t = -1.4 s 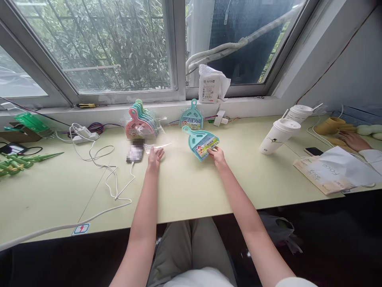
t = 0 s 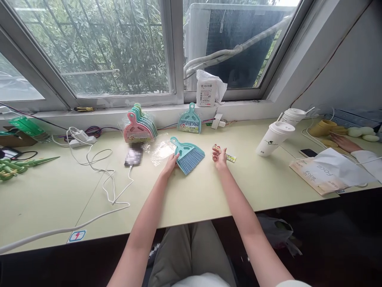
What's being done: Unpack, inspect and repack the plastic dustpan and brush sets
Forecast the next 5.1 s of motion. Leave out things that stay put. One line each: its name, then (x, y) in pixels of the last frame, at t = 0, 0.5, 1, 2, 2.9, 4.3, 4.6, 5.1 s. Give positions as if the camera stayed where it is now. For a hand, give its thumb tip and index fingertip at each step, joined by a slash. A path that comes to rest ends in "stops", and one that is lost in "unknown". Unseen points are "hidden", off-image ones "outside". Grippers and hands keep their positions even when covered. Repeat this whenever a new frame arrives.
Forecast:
teal plastic dustpan: (187, 155) (193, 163) (194, 162) (187, 160) (182, 161) (203, 160) (203, 163) (182, 150)
small teal brush with blue bristles: (187, 155) (191, 162) (193, 160) (214, 162) (218, 165) (202, 160) (203, 162) (182, 150)
left hand: (180, 153)/(182, 152) (186, 155)/(191, 157) (187, 155)/(189, 151) (176, 156)/(177, 155) (169, 155)/(168, 160) (186, 163)/(191, 163) (185, 160)/(185, 149) (178, 155)/(175, 150)
right hand: (226, 145)/(214, 150) (196, 154)/(196, 158) (199, 153)/(198, 156) (215, 151)/(215, 154) (217, 156)/(219, 156) (197, 162)/(194, 152) (197, 162)/(196, 151) (218, 151)/(218, 146)

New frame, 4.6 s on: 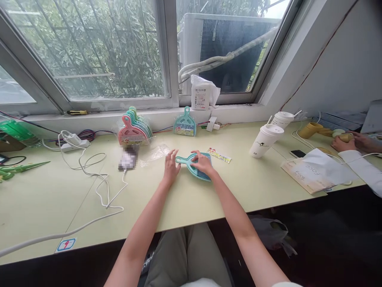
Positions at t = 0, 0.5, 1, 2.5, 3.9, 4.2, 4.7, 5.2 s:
teal plastic dustpan: (198, 166) (177, 153) (166, 152) (186, 152) (184, 157) (185, 151) stops
small teal brush with blue bristles: (198, 164) (177, 153) (166, 152) (186, 151) (184, 156) (184, 151) stops
colorful paper label: (220, 155) (219, 155) (201, 159) (187, 156) (184, 160) (186, 156) stops
clear plastic bag: (155, 154) (155, 154) (155, 154) (150, 155) (156, 150) (161, 144) (169, 146) (173, 145)
left hand: (180, 163)/(180, 152) (173, 158)/(170, 153) (163, 156)/(163, 153) (165, 156)/(165, 151) (167, 158)/(172, 153) (166, 153)/(154, 147) (179, 157)/(181, 152) (179, 157)/(186, 156)
right hand: (192, 164)/(191, 154) (212, 154)/(213, 149) (199, 160)/(201, 155) (193, 157)/(194, 154) (191, 160)/(192, 157) (191, 158)/(192, 154) stops

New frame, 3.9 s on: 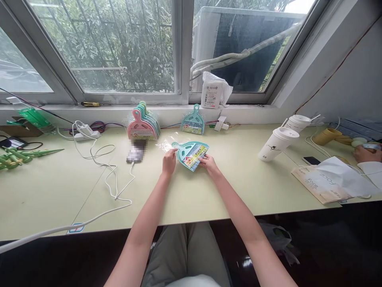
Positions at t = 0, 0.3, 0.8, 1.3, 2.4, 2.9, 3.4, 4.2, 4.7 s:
teal plastic dustpan: (192, 154) (193, 149) (195, 148) (195, 147) (195, 146) (195, 144) (197, 145) (196, 147) (189, 150)
small teal brush with blue bristles: (191, 153) (192, 148) (194, 147) (194, 146) (194, 145) (195, 143) (196, 144) (196, 147) (189, 149)
colorful paper label: (195, 157) (197, 153) (198, 153) (198, 152) (199, 151) (200, 151) (200, 150) (198, 154) (191, 153)
clear plastic bag: (169, 144) (176, 139) (183, 142) (188, 141) (192, 142) (192, 144) (194, 146) (191, 149) (184, 151)
left hand: (175, 154)/(179, 150) (174, 149)/(163, 142) (187, 154)/(189, 149) (187, 154)/(193, 153) (192, 156)/(193, 150) (192, 157)/(192, 153) (194, 158)/(194, 153) (191, 158)/(192, 153) (182, 158)/(186, 155)
right hand: (198, 158)/(199, 155) (199, 155)/(200, 152) (198, 154)/(200, 152) (200, 155)/(202, 151) (200, 153)/(202, 149) (201, 156)/(202, 151) (204, 151)/(203, 150) (203, 153)/(202, 157) (204, 155)/(203, 154)

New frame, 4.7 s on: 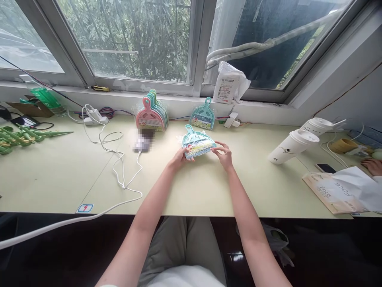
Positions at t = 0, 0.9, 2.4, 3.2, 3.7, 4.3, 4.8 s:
teal plastic dustpan: (198, 143) (207, 142) (162, 120) (160, 125) (147, 123) stops
small teal brush with blue bristles: (198, 143) (207, 142) (162, 120) (160, 125) (147, 123) stops
colorful paper label: (199, 147) (206, 149) (162, 126) (161, 132) (147, 131) (146, 129) (145, 129)
clear plastic bag: (198, 144) (207, 143) (162, 120) (159, 125) (146, 124) stops
left hand: (190, 151)/(194, 149) (201, 162)/(192, 139) (157, 149)/(159, 146) (147, 149)/(132, 141) (143, 155)/(129, 147) (145, 152)/(133, 144) (145, 153)/(133, 144)
right hand: (213, 150)/(212, 149) (213, 151)/(219, 145) (171, 130)/(174, 126) (170, 134)/(173, 130) (157, 133)/(160, 127) (157, 130)/(161, 124) (161, 128)/(164, 124)

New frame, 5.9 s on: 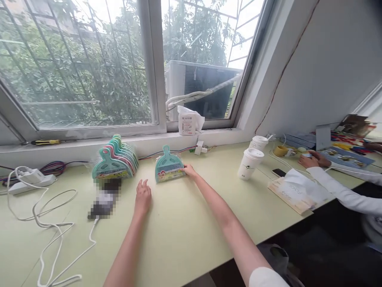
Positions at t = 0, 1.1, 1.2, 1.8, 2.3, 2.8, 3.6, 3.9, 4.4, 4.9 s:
teal plastic dustpan: (169, 167) (166, 180) (169, 178) (177, 183) (186, 176) (171, 183) (187, 196) (179, 194) (173, 191) (180, 194)
small teal brush with blue bristles: (169, 167) (166, 180) (169, 178) (177, 183) (186, 176) (171, 184) (183, 194) (193, 188) (212, 187) (203, 191)
colorful paper label: (171, 174) (171, 189) (174, 185) (184, 186) (189, 181) (188, 183) (221, 180) stops
clear plastic bag: (169, 168) (169, 185) (171, 183) (165, 183) (155, 186) (152, 190) stops
left hand: (148, 186)/(148, 180) (160, 186)/(152, 178) (162, 187)/(158, 178) (148, 186)/(146, 187) (150, 186)/(140, 180) (164, 186)/(161, 180) (174, 188)/(177, 184) (170, 189)/(172, 186) (159, 189)/(159, 185) (167, 192)/(167, 197)
right hand: (178, 167)/(179, 166) (176, 186)/(177, 191) (178, 184)/(179, 184) (186, 184)/(187, 180) (192, 181)/(194, 177) (189, 182)/(189, 185) (184, 183)/(185, 186) (198, 177)/(192, 182) (206, 183)/(206, 182) (198, 182)/(199, 181)

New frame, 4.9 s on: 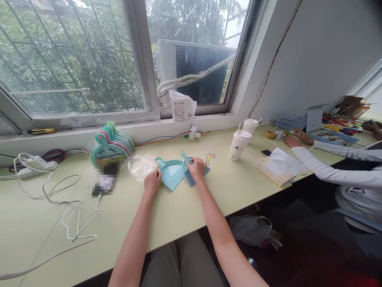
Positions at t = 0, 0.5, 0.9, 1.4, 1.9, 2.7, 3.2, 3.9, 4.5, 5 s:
teal plastic dustpan: (172, 173) (181, 173) (177, 176) (177, 174) (177, 174) (178, 175) stops
small teal brush with blue bristles: (193, 170) (180, 173) (177, 176) (177, 174) (177, 174) (178, 175) stops
left hand: (161, 172)/(161, 177) (164, 173)/(167, 165) (162, 175)/(168, 172) (163, 175)/(169, 173) (163, 175)/(170, 172) (163, 173)/(168, 170) (163, 174)/(169, 172) (163, 174)/(169, 168) (164, 175)/(169, 172) (163, 175)/(169, 171)
right hand: (188, 163)/(190, 162) (175, 171)/(175, 169) (170, 175)/(170, 173) (171, 174)/(171, 173) stops

